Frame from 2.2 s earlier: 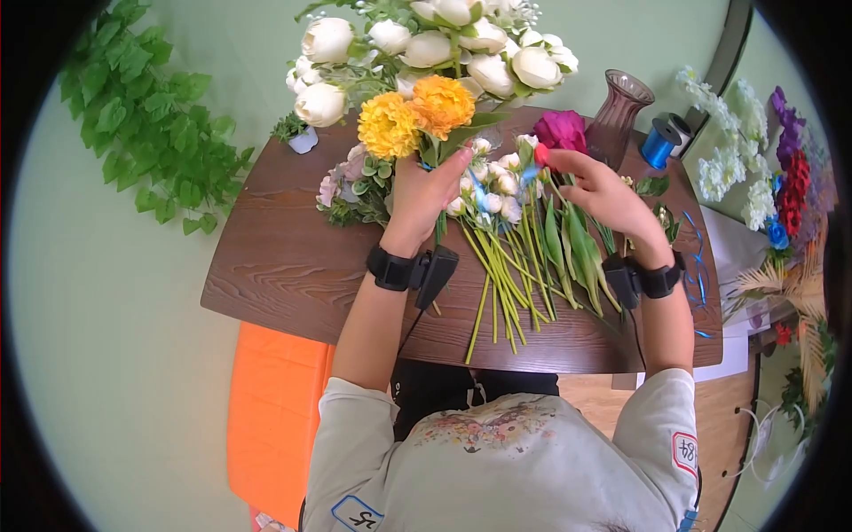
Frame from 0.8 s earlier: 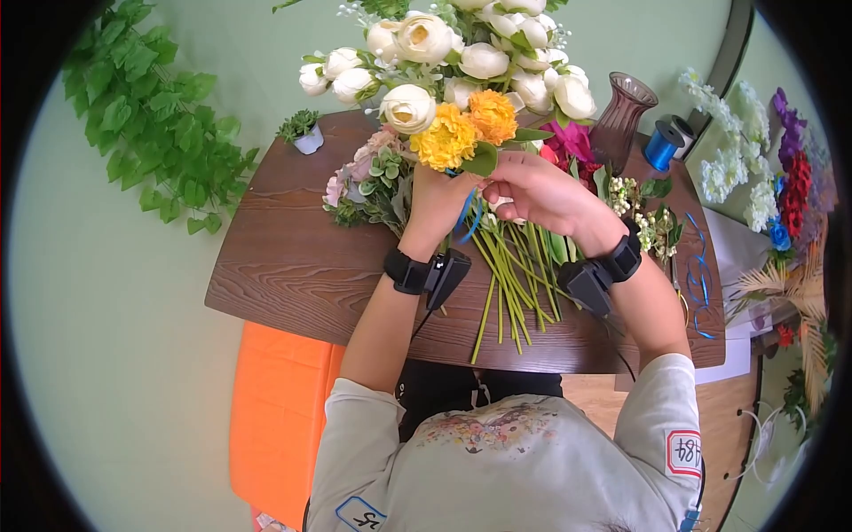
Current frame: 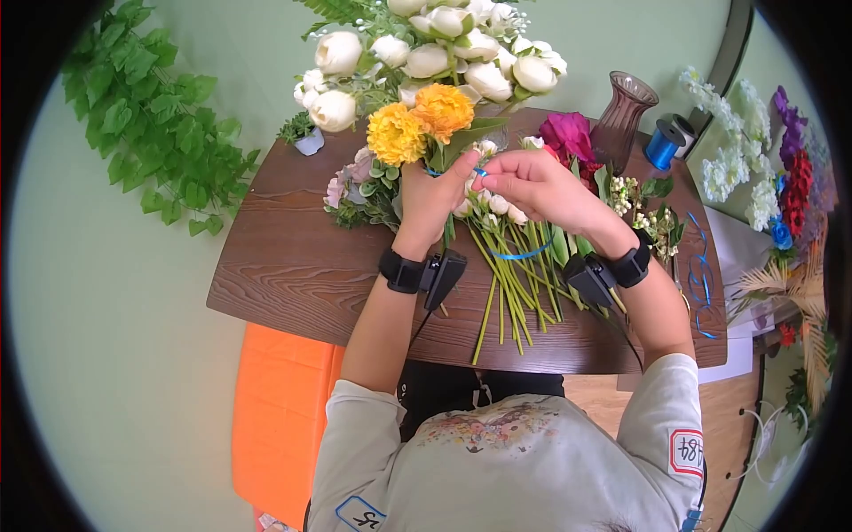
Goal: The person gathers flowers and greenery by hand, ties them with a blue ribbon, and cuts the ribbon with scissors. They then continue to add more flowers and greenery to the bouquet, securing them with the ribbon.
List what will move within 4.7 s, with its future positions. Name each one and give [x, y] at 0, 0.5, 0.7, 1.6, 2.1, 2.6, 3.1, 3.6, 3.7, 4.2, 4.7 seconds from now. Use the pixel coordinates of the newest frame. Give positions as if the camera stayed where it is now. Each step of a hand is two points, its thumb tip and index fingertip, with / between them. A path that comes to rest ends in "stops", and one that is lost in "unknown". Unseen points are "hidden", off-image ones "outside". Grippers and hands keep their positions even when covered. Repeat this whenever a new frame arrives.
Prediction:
bouquet of white and yellow flowers with ferns: [429, 73] [423, 79] [439, 85] [445, 85] [424, 93] [451, 98] [479, 102] [493, 105] [490, 102] [488, 99] [506, 100]
blue ribbon piece: [481, 174] [488, 173] [495, 168] [493, 171] [492, 193] [502, 196] [508, 200] [515, 195] [512, 196] [514, 191] [481, 207]
left hand: [470, 152]/[464, 150] [460, 152]/[465, 169] [463, 157]/[465, 173] [474, 173]/[469, 172] [471, 168]/[469, 175] [479, 187]/[479, 177] [497, 209]/[506, 192] [510, 209]/[506, 206] [508, 207]/[506, 201] [502, 205]/[499, 187] [508, 207]/[501, 183]
right hand: [485, 180]/[481, 197] [510, 184]/[503, 189] [519, 177]/[509, 179] [522, 172]/[510, 185] [518, 203]/[512, 203] [528, 194]/[522, 192] [524, 176]/[518, 148] [518, 184]/[517, 175] [515, 182]/[517, 162] [508, 196]/[511, 190] [512, 195]/[516, 187]

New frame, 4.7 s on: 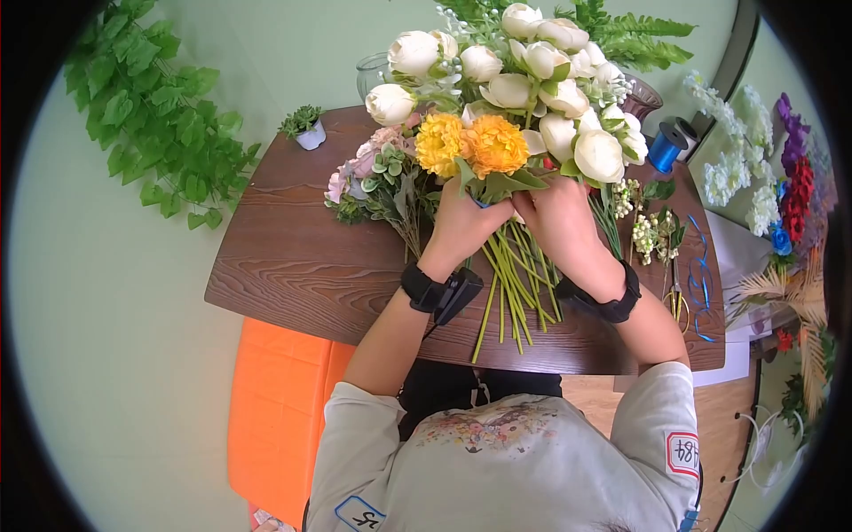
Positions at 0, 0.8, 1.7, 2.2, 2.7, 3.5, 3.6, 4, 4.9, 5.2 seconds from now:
bouquet of white and yellow flowers with ferns: [513, 98] [496, 91] [496, 88] [501, 90] [506, 91] [512, 91] [511, 91] [509, 89] [490, 84] [497, 85]
blue ribbon piece: [485, 205] [501, 198] [511, 193] [505, 193] [516, 198] [532, 185] [529, 186] [523, 188] [508, 201] [516, 197]
left hand: [512, 205]/[506, 181] [500, 188]/[499, 182] [505, 186]/[507, 194] [507, 189]/[509, 199] [508, 201]/[510, 200] [513, 199]/[514, 194] [514, 198]/[513, 194] [519, 196]/[514, 192] [508, 184]/[504, 187] [509, 179]/[503, 187]
right hand: [516, 193]/[521, 185] [520, 188]/[512, 182] [519, 205]/[513, 183] [518, 210]/[519, 192] [521, 208]/[523, 191] [564, 152]/[550, 164] [570, 149]/[557, 162] [580, 134]/[555, 130] [509, 216]/[498, 210] [524, 214]/[520, 212]

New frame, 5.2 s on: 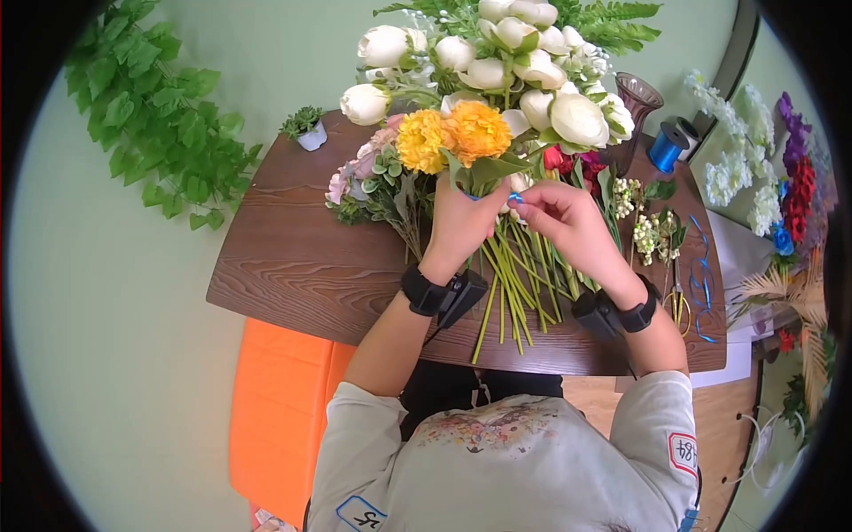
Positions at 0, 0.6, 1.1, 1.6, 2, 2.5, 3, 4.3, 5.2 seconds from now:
bouquet of white and yellow flowers with ferns: [495, 85] [467, 84] [494, 96] [498, 103] [505, 99] [506, 96] [504, 95] [515, 100] [521, 123]
blue ribbon piece: [515, 198] [527, 203] [527, 236] [535, 210] [527, 216] [529, 217] [540, 204] [539, 219] hidden
left hand: [508, 180]/[502, 188] [503, 173]/[501, 187] [514, 180]/[514, 188] [509, 189]/[506, 201] [519, 190]/[518, 200] [522, 197]/[519, 192] [527, 194]/[523, 213] [531, 197]/[513, 180] [529, 217]/[519, 185]
right hand: [523, 214]/[519, 213] [531, 221]/[525, 219] [520, 215]/[514, 191] [523, 193]/[513, 193] [521, 186]/[511, 195] [525, 180]/[519, 199] [530, 169]/[525, 181] [553, 175]/[558, 155] [546, 177]/[536, 173]

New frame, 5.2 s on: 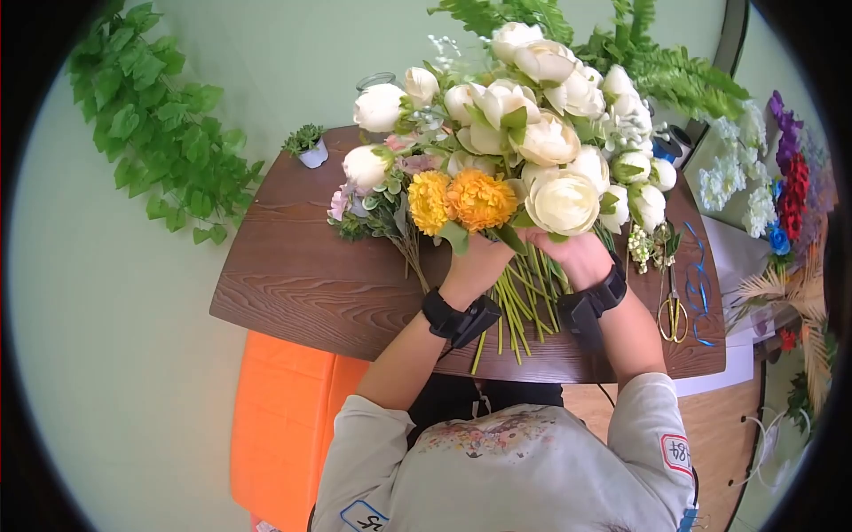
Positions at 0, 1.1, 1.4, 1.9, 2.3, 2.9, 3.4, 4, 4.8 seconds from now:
bouquet of white and yellow flowers with ferns: [513, 140] [493, 116] [504, 118] [504, 94] [494, 78] [501, 92] [480, 96] [471, 88] [476, 90]
left hand: [522, 230]/[512, 200] [503, 201]/[497, 194] [508, 204]/[507, 194] [509, 185]/[505, 170] [504, 187]/[496, 157] [463, 184]/[450, 141] [497, 204]/[487, 170] [502, 201]/[492, 163] [487, 182]/[476, 158]
right hand: [539, 191]/[529, 187] [494, 238]/[486, 197] [485, 223]/[482, 187] [476, 181]/[481, 165] [479, 168]/[480, 151] [477, 180]/[485, 168] [471, 180]/[475, 165] [470, 181]/[472, 164] [457, 191]/[459, 157]

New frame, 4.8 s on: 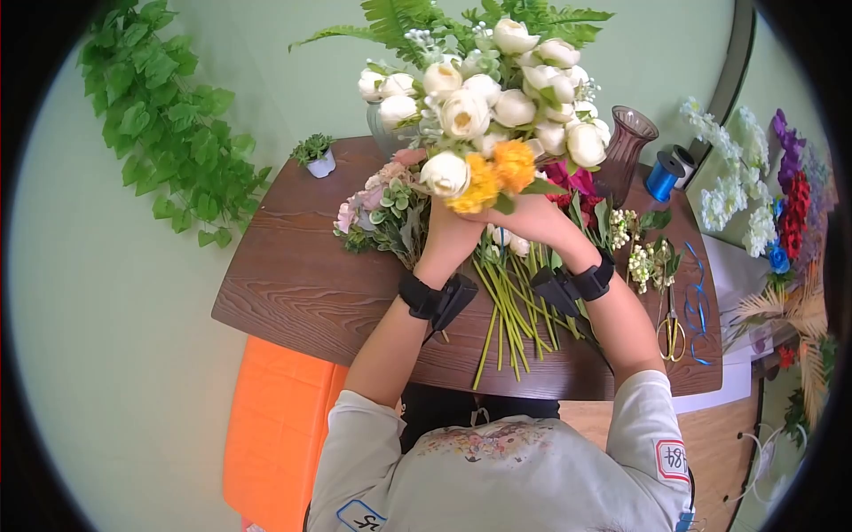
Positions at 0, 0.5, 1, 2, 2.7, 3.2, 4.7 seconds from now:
bouquet of white and yellow flowers with ferns: [486, 112] [438, 112] [435, 105] [469, 106] [472, 109] [458, 108] [479, 114]
blue ribbon piece: hidden [475, 208] [483, 195] [509, 169] [505, 187] [502, 201] [516, 209]
left hand: [493, 203]/[484, 179] [473, 184]/[480, 169] [472, 196]/[472, 193] [494, 192]/[488, 203] [501, 192]/[495, 186] [493, 185]/[494, 184] [508, 196]/[508, 190]
right hand: [465, 212]/[467, 178] [481, 210]/[475, 200] [501, 186]/[492, 205] [522, 173]/[515, 190] [496, 219]/[495, 189] [499, 209]/[499, 197] [517, 203]/[507, 184]

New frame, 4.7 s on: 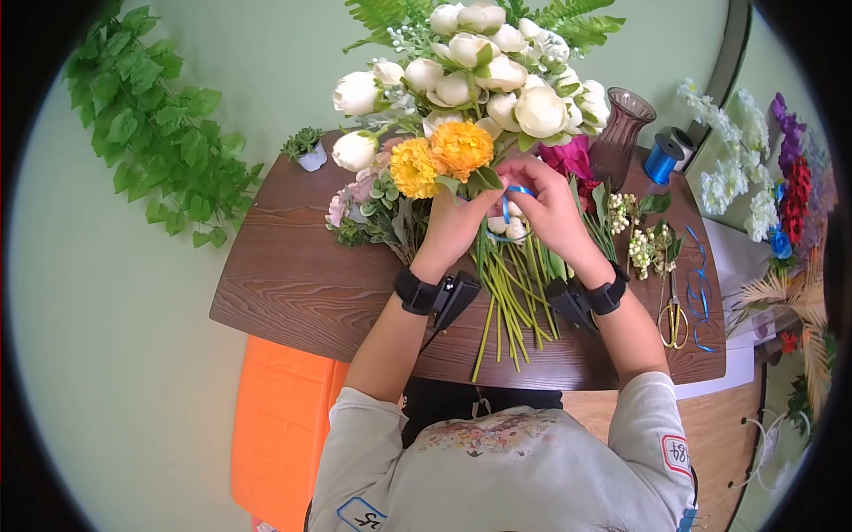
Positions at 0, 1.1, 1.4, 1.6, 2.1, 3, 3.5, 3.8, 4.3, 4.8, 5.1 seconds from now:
bouquet of white and yellow flowers with ferns: [466, 98] [503, 133] [481, 117] [468, 101] [480, 89] [489, 85] [460, 86] [450, 85] [462, 82] [456, 68] [460, 77]
blue ribbon piece: [509, 197] [516, 256] [524, 191] [529, 186] [544, 177] [550, 180] [531, 180] [526, 178] [532, 170] [530, 146] [534, 154]
gold-handled scissors: [672, 305] [672, 305] [672, 305] [672, 305] [673, 303] [674, 302] [671, 303] [676, 303] [679, 265] [591, 244] [589, 227]
left hand: [500, 183]/[500, 177] [522, 199]/[514, 210] [508, 192]/[499, 215] [507, 186]/[508, 186] [521, 178]/[523, 188] [531, 175]/[530, 174] [510, 176]/[511, 176] [504, 173]/[505, 176] [512, 165]/[514, 171] [508, 148]/[509, 154] [514, 153]/[515, 161]
right hand: [510, 190]/[498, 171] [531, 173]/[529, 181] [530, 180]/[522, 186] [544, 192]/[524, 189] [627, 203]/[610, 200] [665, 324]/[680, 312] [668, 321]/[682, 313] [679, 315]/[690, 305] [676, 292]/[669, 271] [638, 216]/[555, 254] [621, 199]/[548, 235]

